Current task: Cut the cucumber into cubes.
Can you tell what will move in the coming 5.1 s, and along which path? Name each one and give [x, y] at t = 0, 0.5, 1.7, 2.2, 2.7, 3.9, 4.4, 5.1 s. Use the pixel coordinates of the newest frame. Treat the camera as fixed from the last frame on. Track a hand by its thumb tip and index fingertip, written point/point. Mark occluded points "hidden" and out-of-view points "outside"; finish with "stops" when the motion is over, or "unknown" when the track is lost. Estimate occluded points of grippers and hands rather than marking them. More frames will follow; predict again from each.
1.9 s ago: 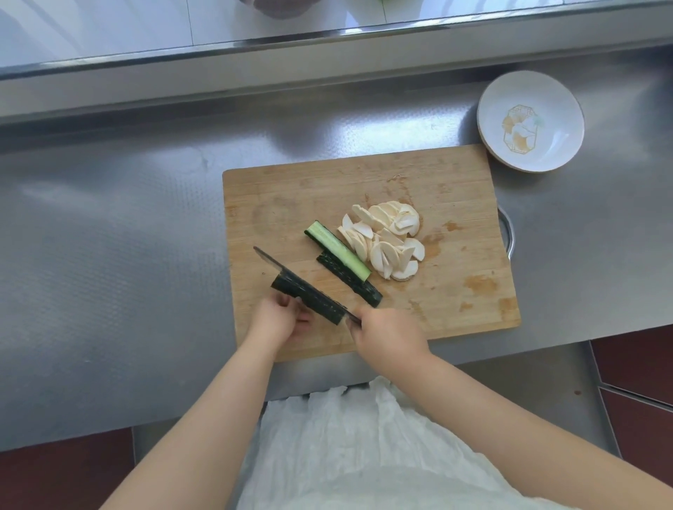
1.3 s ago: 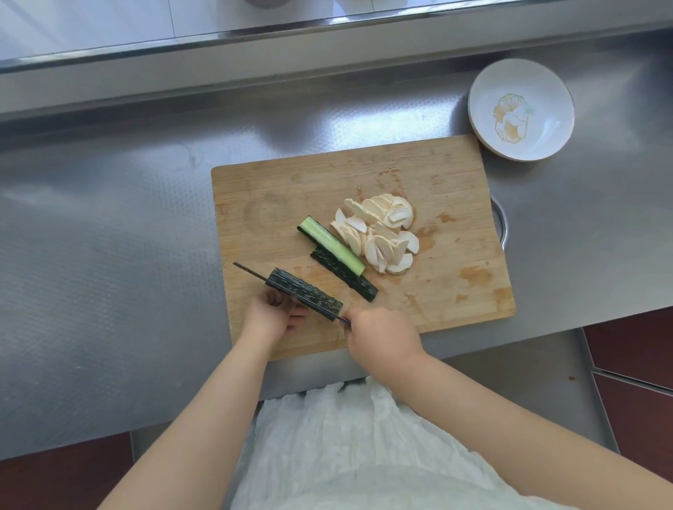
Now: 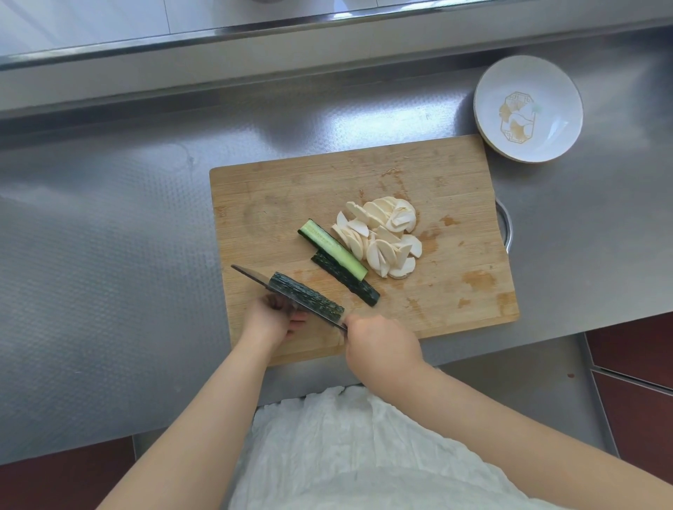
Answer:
cleaver with wooden handle: [289, 297] [290, 296] [289, 287] [290, 289] [290, 290] [302, 278] [315, 272] [309, 319]
dark-skinned cucumber piece: [307, 297] [307, 297] [307, 296] [307, 296] [307, 295] [305, 298] [304, 299] [324, 296]
left hand: [287, 302]/[294, 304] [289, 300]/[294, 302] [286, 301]/[292, 303] [287, 303]/[292, 303] [287, 300]/[293, 303] [302, 331]/[300, 300] [296, 326]/[298, 301] [323, 298]/[325, 271]
right hand: [357, 330]/[350, 327] [360, 330]/[351, 326] [362, 318]/[353, 317] [358, 317]/[352, 316] [361, 325]/[350, 320] [345, 310]/[360, 315] [356, 306]/[369, 318] [352, 330]/[350, 313]

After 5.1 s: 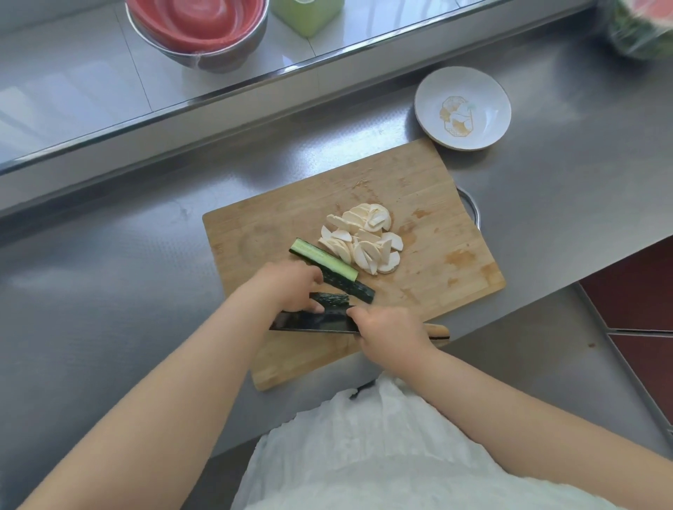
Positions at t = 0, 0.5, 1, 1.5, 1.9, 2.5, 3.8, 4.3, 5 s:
cleaver with wooden handle: [313, 322] [309, 330] [376, 281] [342, 283] [326, 293] [320, 286] [314, 279] [309, 297] [308, 298]
left hand: [323, 302]/[320, 279] [309, 291]/[322, 286] [313, 325]/[320, 292] [317, 312]/[307, 303] [318, 313]/[305, 301] [315, 305]/[315, 296] [312, 306]/[311, 303] [307, 318]/[307, 307] [309, 318]/[308, 309]
right hand: [354, 322]/[349, 310] [375, 342]/[364, 324] [415, 313]/[416, 324] [380, 310]/[380, 312] [373, 311]/[366, 304] [377, 305]/[370, 303] [364, 306]/[363, 310] [378, 319]/[369, 321] [368, 317]/[365, 319]

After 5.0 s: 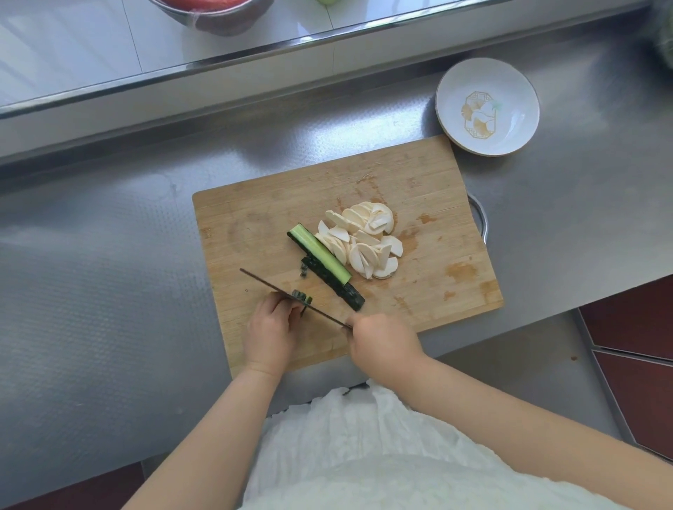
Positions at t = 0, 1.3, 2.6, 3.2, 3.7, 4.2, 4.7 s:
cleaver with wooden handle: [296, 299] [289, 301] [287, 310] [291, 302] [280, 316] [290, 308] [306, 288]
dark-skinned cucumber piece: [301, 302] [298, 309] [295, 318] [289, 324] [291, 324] [285, 334] [298, 304]
left hand: [295, 317]/[295, 308] [293, 321]/[293, 316] [289, 326]/[285, 322] [286, 332]/[283, 329] [285, 326]/[282, 328] [289, 345]/[279, 332] [300, 318]/[293, 310]
right hand: [356, 326]/[353, 327] [344, 330]/[349, 335] [348, 341]/[346, 347] [334, 331]/[343, 339] [341, 345]/[338, 349] [329, 339]/[342, 350] [344, 319]/[351, 327]

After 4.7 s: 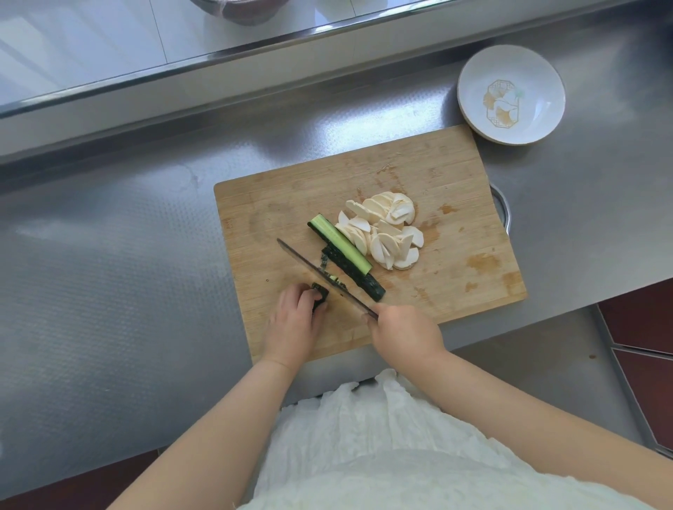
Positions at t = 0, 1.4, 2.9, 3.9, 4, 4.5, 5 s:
cleaver with wooden handle: [327, 278] [313, 295] [308, 303] [325, 302] [335, 293] [346, 307] [342, 297]
dark-skinned cucumber piece: [319, 294] [321, 299] [318, 306] [329, 287] [339, 281] [349, 293] [345, 277]
cucumber piece with pale cut face: [341, 244] [341, 244] [341, 244] [341, 244] [341, 244] [346, 246] [331, 233]
left hand: [321, 307]/[314, 300] [316, 313]/[313, 310] [310, 319]/[307, 316] [254, 268]/[257, 270] [278, 238]/[281, 236] [322, 243]/[333, 224] [315, 227]/[308, 219]
right hand: [366, 309]/[372, 317] [372, 328]/[371, 334] [364, 338]/[363, 343] [362, 334]/[371, 347] [374, 325]/[383, 340] [399, 332]/[397, 338] [384, 322]/[393, 337]

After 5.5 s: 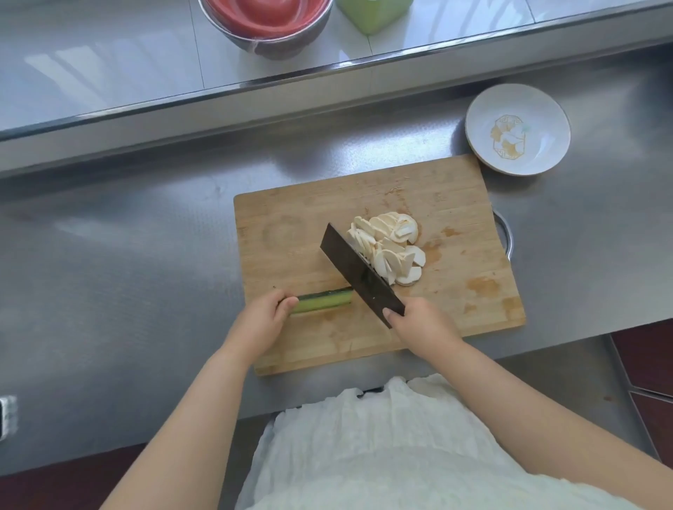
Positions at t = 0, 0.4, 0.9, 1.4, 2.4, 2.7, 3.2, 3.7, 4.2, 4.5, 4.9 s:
cleaver with wooden handle: [362, 273] [349, 274] [326, 281] [339, 302] [339, 307] [328, 270] [318, 280] [322, 272] [308, 289] [309, 289] [307, 282]
dark-skinned cucumber piece: [354, 282] [361, 276] [339, 283] [358, 287] [363, 281] [351, 276] stops
cucumber piece with pale cut face: [319, 301] [316, 288] [316, 288] hidden hidden [315, 287] stops
left hand: [292, 296]/[296, 307] [303, 281]/[291, 251] [281, 268]/[276, 265] [348, 280]/[353, 280] [349, 260]/[342, 253] [303, 292]/[302, 287] [313, 312]/[309, 299] [314, 302]/[308, 301] [308, 296]/[304, 297] stops
right hand: [385, 307]/[389, 315] [384, 302]/[386, 306] [375, 306]/[369, 292] [392, 340]/[386, 311] [376, 330]/[369, 304] [370, 299]/[365, 286] [363, 301]/[357, 290] [359, 300]/[356, 292] [357, 311]/[352, 305] [357, 311]/[353, 305] [369, 307]/[359, 301]

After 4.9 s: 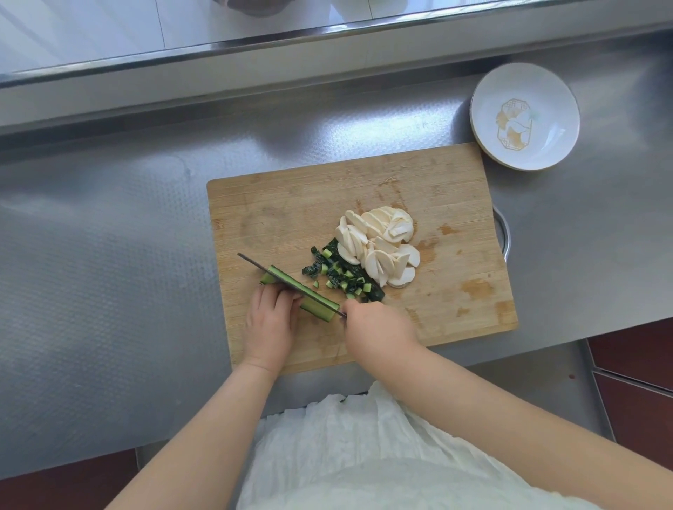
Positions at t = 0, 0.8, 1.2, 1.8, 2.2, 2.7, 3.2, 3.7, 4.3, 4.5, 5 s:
cleaver with wooden handle: [292, 285] [298, 286] [294, 298] [294, 292] [293, 292] [296, 301] [301, 314] [326, 313] [322, 281] [312, 278] [362, 260]
cucumber piece with pale cut face: [302, 293] [300, 293] [301, 296] [300, 296] [299, 296] [300, 299] [304, 308] [306, 301] [304, 300] [299, 300] [308, 306]
left hand: [296, 296]/[290, 299] [296, 302]/[289, 303] [296, 300]/[288, 304] [295, 301]/[289, 304] [296, 302]/[289, 304] [307, 267]/[313, 260] [295, 289]/[298, 287] [290, 247]/[299, 251] [309, 312]/[299, 297] [306, 308]/[294, 298] [312, 314]/[304, 298]
right hand: [360, 315]/[349, 306] [347, 316]/[343, 312] [351, 326]/[349, 321] [354, 323]/[354, 324] [358, 325]/[353, 325] [365, 333]/[355, 328] [367, 332]/[357, 327] [375, 334]/[377, 340] [350, 318]/[361, 328] [343, 312]/[358, 327] [387, 305]/[391, 320]

